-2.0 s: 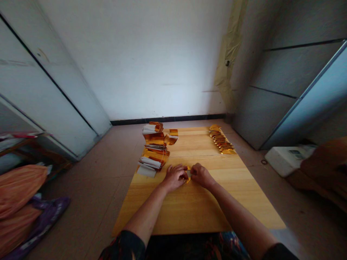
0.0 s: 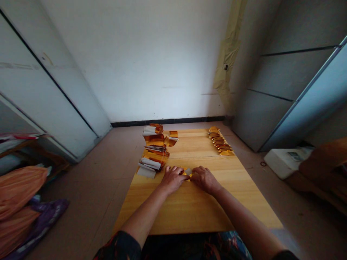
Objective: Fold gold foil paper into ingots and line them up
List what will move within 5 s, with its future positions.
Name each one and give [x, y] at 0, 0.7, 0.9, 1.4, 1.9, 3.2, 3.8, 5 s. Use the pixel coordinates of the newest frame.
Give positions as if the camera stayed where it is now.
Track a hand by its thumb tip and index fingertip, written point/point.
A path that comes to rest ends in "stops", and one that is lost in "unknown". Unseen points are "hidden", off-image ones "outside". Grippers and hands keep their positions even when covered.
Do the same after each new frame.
left hand: [185, 179]/[190, 179] [187, 177]/[187, 175] [187, 177]/[187, 176] [186, 177]/[187, 176] [182, 179]/[185, 179] [181, 173]/[186, 171] [179, 172]/[184, 165] [183, 173]/[185, 174]
right hand: [193, 179]/[191, 181] [194, 174]/[193, 175] [194, 174]/[193, 175] [193, 175]/[192, 177] [192, 180]/[192, 182] [193, 172]/[192, 175] [194, 169]/[193, 169] [194, 169]/[192, 171]

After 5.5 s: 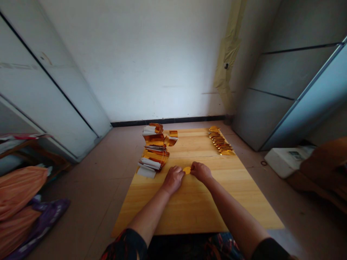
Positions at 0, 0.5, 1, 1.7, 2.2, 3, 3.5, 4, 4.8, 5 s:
left hand: [183, 174]/[185, 176] [178, 179]/[184, 177] [178, 178]/[183, 178] [182, 174]/[181, 177] [181, 174]/[181, 172] [177, 175]/[182, 172] [178, 175]/[182, 173] [183, 173]/[186, 172] [181, 171]/[182, 172] [181, 170]/[182, 171]
right hand: [193, 172]/[192, 170] [185, 172]/[191, 166] [192, 172]/[193, 169] [197, 167]/[194, 167] [191, 171]/[188, 171] [182, 173]/[188, 167] [196, 170]/[193, 168] [193, 169]/[190, 171] stops

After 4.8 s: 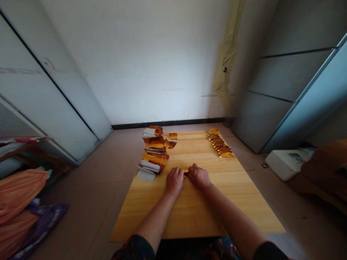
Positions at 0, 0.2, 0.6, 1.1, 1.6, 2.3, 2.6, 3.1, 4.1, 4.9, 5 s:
gold foil paper ingot: [186, 172] [187, 172] [186, 171] [186, 172] [186, 171] [187, 171] [187, 171] [186, 170] [188, 169] [192, 165] [194, 165]
left hand: [181, 173]/[182, 175] [180, 173]/[182, 174] [180, 172]/[182, 171] [181, 170]/[182, 169] [181, 174]/[182, 169] [181, 173]/[181, 173] [180, 172]/[181, 172] [179, 171]/[180, 170] [183, 171]/[184, 166] [185, 169]/[182, 163] [187, 168]/[184, 163]
right hand: [189, 172]/[190, 173] [191, 171]/[191, 173] [192, 172]/[191, 172] [192, 172]/[191, 173] [192, 173]/[191, 173] [194, 173]/[191, 173] [193, 171]/[191, 172] [194, 171]/[190, 171] [197, 170]/[194, 170] [200, 167]/[200, 163] [202, 167]/[204, 163]

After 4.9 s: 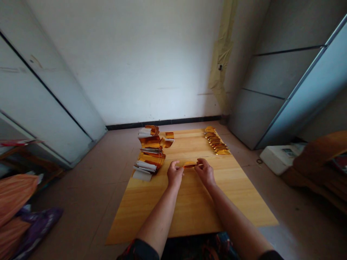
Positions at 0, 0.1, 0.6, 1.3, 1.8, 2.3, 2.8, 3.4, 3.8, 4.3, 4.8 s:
gold foil paper ingot: [189, 164] [190, 164] [197, 164] [223, 161] [223, 158] stops
left hand: [182, 168]/[179, 162] [184, 167]/[181, 161] [190, 166]/[186, 160] [190, 174]/[187, 165] [190, 176]/[188, 166] [190, 177]/[189, 168] stops
right hand: [196, 166]/[197, 162] [198, 165]/[201, 161] [202, 166]/[205, 166] [226, 161]/[233, 160] [228, 158]/[233, 156] [229, 155]/[231, 155] [225, 157]/[228, 152] [219, 157]/[229, 149] [219, 155]/[228, 147] [231, 160]/[234, 159] [226, 158]/[233, 155]

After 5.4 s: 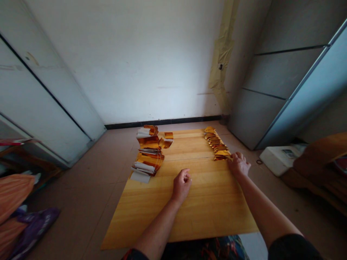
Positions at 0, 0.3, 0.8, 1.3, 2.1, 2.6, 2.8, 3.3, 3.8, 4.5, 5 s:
white-backed gold foil sheet: hidden hidden hidden hidden hidden hidden hidden [147, 169] [147, 170] [148, 168] [156, 157]
left hand: [189, 180]/[190, 171] [189, 180]/[190, 171] [189, 180]/[190, 171] [189, 180]/[190, 171] [189, 180]/[190, 171] [170, 171]/[174, 169] [151, 167]/[152, 161] [145, 170]/[147, 172] [144, 172]/[149, 173] [142, 167]/[143, 170] [150, 156]/[150, 157]
right hand: [229, 158]/[230, 157] [230, 158]/[230, 157] [221, 159]/[220, 157] [225, 157]/[223, 157] [225, 157]/[224, 156] [221, 160]/[216, 157] [207, 166]/[203, 165] [186, 177]/[183, 178] [186, 177]/[184, 179] [186, 177]/[185, 179] [173, 186]/[171, 184]

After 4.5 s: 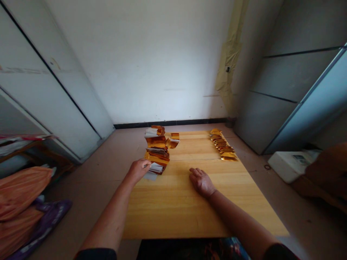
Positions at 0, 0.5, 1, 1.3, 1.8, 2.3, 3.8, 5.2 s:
white-backed gold foil sheet: [155, 167] [164, 156] [185, 171] [187, 179] [188, 181] [189, 175] [188, 172] [189, 172]
left hand: [150, 165]/[151, 168] [158, 154]/[158, 156] [180, 173]/[177, 175] [180, 185]/[177, 172] [178, 192]/[184, 184] [181, 180]/[185, 179] [182, 169]/[182, 161] [183, 171]/[183, 172]
right hand: [192, 177]/[190, 179] [179, 185]/[177, 183] [195, 163]/[198, 158] [195, 168]/[193, 160] [190, 171]/[190, 171] [194, 169]/[189, 169] [194, 167]/[192, 164] [194, 171]/[195, 171]

